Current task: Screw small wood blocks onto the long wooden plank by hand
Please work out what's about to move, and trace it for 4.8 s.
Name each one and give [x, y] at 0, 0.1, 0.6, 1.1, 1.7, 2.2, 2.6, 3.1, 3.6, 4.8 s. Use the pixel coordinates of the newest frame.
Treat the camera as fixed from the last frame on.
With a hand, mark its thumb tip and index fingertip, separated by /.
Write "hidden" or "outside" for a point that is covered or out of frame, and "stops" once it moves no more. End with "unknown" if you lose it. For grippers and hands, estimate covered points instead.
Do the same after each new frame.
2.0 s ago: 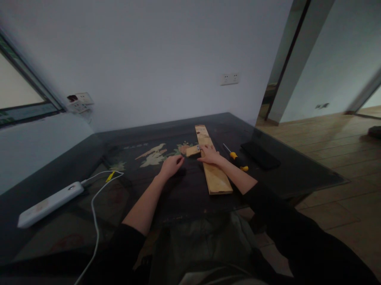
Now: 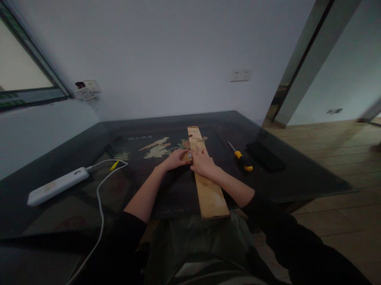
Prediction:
right hand: [191, 165]/[191, 153] [190, 162]/[191, 150] [192, 146]/[190, 146] [189, 151]/[190, 151] [185, 151]/[188, 149] stops

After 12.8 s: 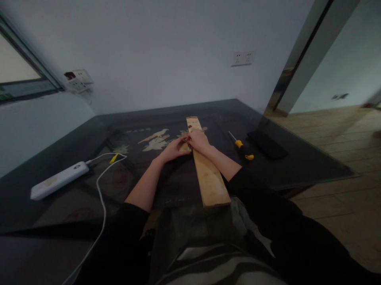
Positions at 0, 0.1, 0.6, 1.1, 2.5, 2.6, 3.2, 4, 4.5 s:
small metal screw: hidden hidden hidden [189, 142] [184, 137] [184, 137] [156, 141] [157, 145] hidden
left hand: [190, 153]/[188, 139] [190, 153]/[189, 139] [190, 153]/[189, 140] [190, 153]/[189, 139] [185, 142]/[184, 135] [185, 143]/[184, 135] [154, 146]/[157, 142] [156, 147]/[158, 145] [187, 151]/[187, 142]

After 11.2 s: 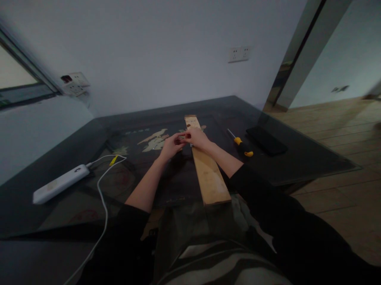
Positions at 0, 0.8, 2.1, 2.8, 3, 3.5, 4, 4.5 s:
small metal screw: [182, 139] [151, 142] [152, 143] hidden hidden hidden hidden hidden
left hand: [187, 144]/[186, 135] [152, 142]/[150, 141] [151, 145]/[150, 142] [153, 142]/[155, 140] [171, 138]/[172, 136] [189, 142]/[189, 142] stops
right hand: [182, 140]/[186, 141] [182, 138]/[187, 140] [182, 137]/[187, 139] [186, 135]/[189, 137] [189, 133]/[190, 134] [193, 136]/[192, 137] stops

